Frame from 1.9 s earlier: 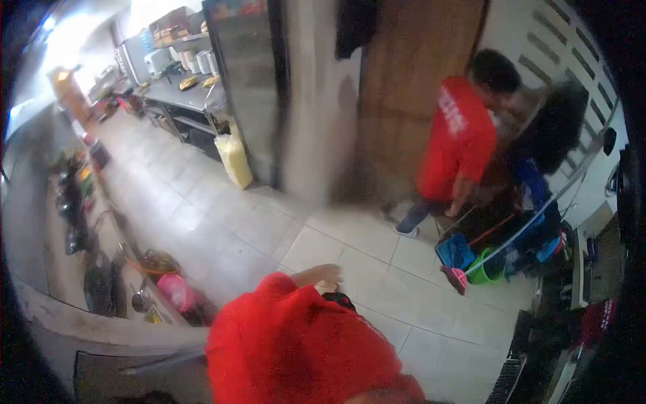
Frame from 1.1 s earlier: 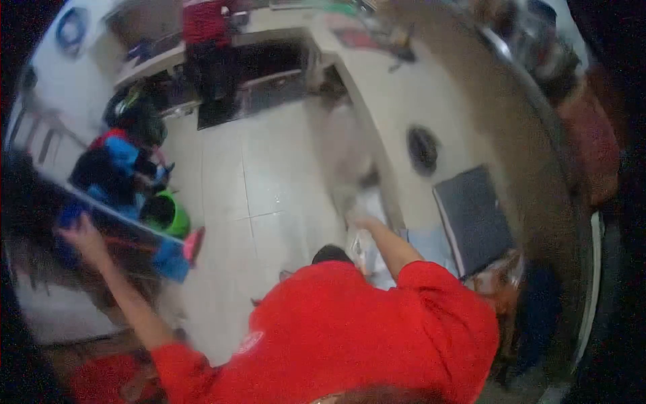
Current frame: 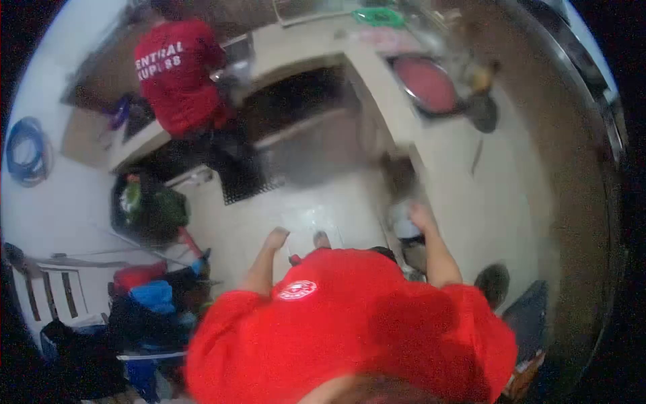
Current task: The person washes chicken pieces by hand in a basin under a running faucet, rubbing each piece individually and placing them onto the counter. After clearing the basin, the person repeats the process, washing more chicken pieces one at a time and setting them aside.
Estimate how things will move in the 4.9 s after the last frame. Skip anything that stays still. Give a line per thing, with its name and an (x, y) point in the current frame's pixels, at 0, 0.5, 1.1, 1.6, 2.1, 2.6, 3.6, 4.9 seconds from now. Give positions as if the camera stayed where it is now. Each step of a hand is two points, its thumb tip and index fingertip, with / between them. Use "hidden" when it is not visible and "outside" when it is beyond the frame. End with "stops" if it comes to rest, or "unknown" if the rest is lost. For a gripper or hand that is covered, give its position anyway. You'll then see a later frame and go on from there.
left hand: (288, 232)/(286, 234) (345, 122)/(339, 119) (389, 67)/(385, 55) (388, 71)/(387, 58) (391, 73)/(390, 60) (442, 91)/(445, 84) (440, 77)/(439, 79) (437, 79)/(436, 80)
right hand: (409, 209)/(408, 209) (430, 151)/(430, 152) (419, 97)/(425, 100) (424, 84)/(426, 86) (438, 84)/(439, 83) (446, 91)/(446, 90) (441, 86)/(445, 84) (444, 83)/(443, 81)

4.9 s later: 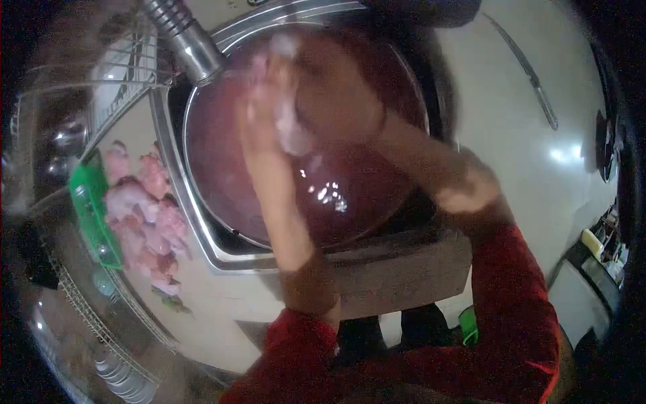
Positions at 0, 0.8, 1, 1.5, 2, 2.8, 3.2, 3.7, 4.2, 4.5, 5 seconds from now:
raw chicken piece with wing: (290, 96) (274, 88) (208, 108) (198, 111) (265, 76) (279, 91) (291, 96) (275, 122) (262, 120) (273, 119) (315, 87)
left hand: (256, 101)/(254, 92) (237, 105)/(256, 89) (205, 135)/(207, 104) (182, 131)/(199, 95) (220, 116)/(242, 87) (249, 103)/(262, 92) (267, 88)/(269, 86) (236, 104)/(254, 101) (228, 108)/(233, 97) (214, 112)/(227, 103) (279, 85)/(276, 76)
right hand: (289, 72)/(268, 67) (311, 31)/(309, 19) (292, 10)/(289, 2) outside (279, 99)/(270, 70) (294, 119)/(280, 73) (318, 88)/(300, 69) (303, 100)/(293, 80) (280, 131)/(271, 107) (317, 104)/(302, 88) (334, 90)/(335, 54)

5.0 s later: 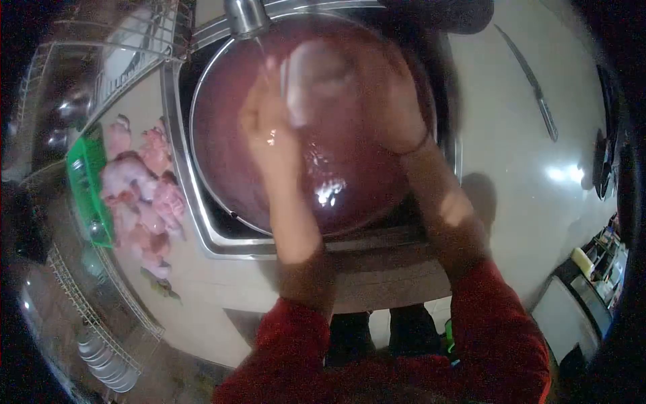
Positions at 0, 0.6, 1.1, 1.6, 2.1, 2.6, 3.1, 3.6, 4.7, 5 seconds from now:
raw chicken piece with wing: (316, 79) (311, 74) (295, 100) (295, 100) (322, 126) (323, 131) (329, 122) (333, 135) (267, 102) (265, 100)
left hand: (280, 73)/(279, 65) (281, 87)/(277, 78) (271, 106)/(265, 80) (268, 90)/(270, 77) (295, 77)/(291, 65) (299, 91)/(292, 80) (292, 80)/(294, 75) (299, 96)/(302, 91) (252, 90)/(224, 89) (258, 87)/(246, 79)
right hand: (335, 84)/(338, 49) (324, 70)/(332, 40) (319, 77)/(314, 60) (290, 100)/(283, 69) (329, 74)/(320, 50) (328, 78)/(317, 57) (336, 41)/(319, 40) (333, 56)/(324, 67) (309, 73)/(307, 65) (291, 117)/(291, 96)

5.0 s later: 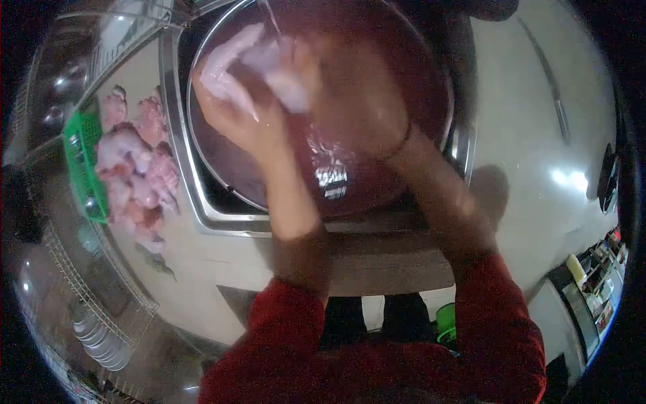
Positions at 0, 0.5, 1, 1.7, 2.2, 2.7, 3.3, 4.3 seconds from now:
raw chicken piece with wing: (262, 69) (262, 65) (302, 25) (321, 41) (303, 56) (296, 61) (292, 53) (269, 49)
left hand: (255, 54)/(242, 45) (232, 59)/(228, 46) (234, 51)/(254, 27) (241, 42)/(249, 32) (269, 47)/(275, 40) (257, 43)/(284, 36) (248, 41)/(272, 34) (212, 63)/(239, 49)
right hand: (292, 88)/(293, 66) (296, 68)/(293, 53) (333, 41)/(324, 19) (355, 26)/(337, 12) (338, 51)/(316, 37) (327, 45)/(320, 35) (337, 28)/(320, 15) (273, 97)/(286, 81)

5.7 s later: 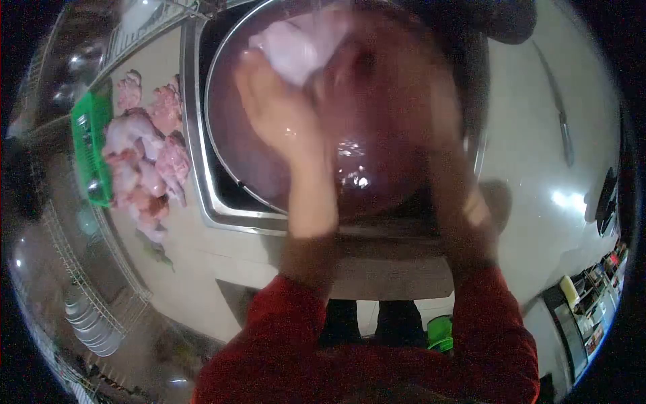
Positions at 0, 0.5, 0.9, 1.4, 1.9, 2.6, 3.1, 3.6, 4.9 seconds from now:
raw chicken piece with wing: (298, 45) (345, 43) (311, 58) (361, 30) (343, 47) (368, 45) (337, 58) (327, 53) (328, 46)
left hand: (261, 55)/(269, 49) (310, 44)/(328, 19) (264, 50)/(291, 39) (320, 52)/(316, 39) (299, 64)/(286, 50) (337, 74)/(323, 44) (294, 51)/(298, 50) (280, 51)/(278, 44) (317, 44)/(308, 37)
right hand: (361, 51)/(353, 26) (372, 49)/(368, 31) (401, 27)/(390, 11) (366, 46)/(357, 20) (426, 40)/(396, 17) (420, 49)/(416, 27) (387, 50)/(379, 21) (374, 49)/(355, 33) (339, 55)/(356, 23)

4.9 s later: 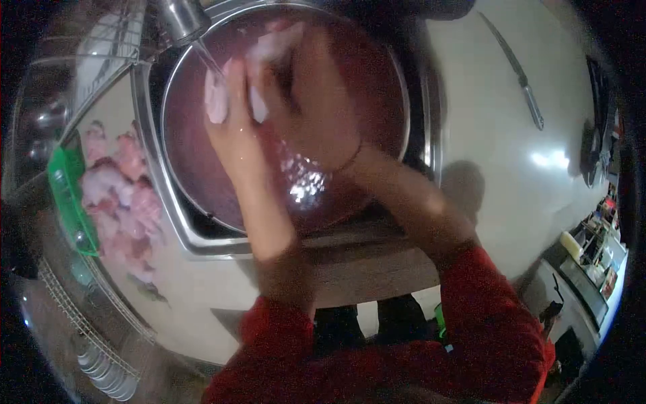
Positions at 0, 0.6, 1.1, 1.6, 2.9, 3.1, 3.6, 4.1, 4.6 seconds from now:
raw chicken piece with wing: (252, 71) (209, 104) (205, 119) hidden (192, 102) (164, 119) (121, 285) (133, 283) (133, 283)
raw chicken piece: hidden hidden hidden hidden hidden hidden hidden (222, 133) (242, 94)
left hand: (242, 71)/(236, 65) (183, 96)/(179, 97) (177, 107)/(181, 99) (296, 55)/(297, 49) (205, 111)/(199, 95) (159, 143)/(147, 131) (116, 295)/(108, 305) (167, 235)/(131, 227) (189, 100)/(201, 105)
right hand: (261, 78)/(273, 41) (262, 105)/(265, 58) (257, 98)/(225, 114) (293, 63)/(276, 58) (318, 57)/(317, 25) (291, 91)/(283, 60) (304, 184)/(290, 163) (230, 140)/(223, 115) (276, 96)/(270, 67)

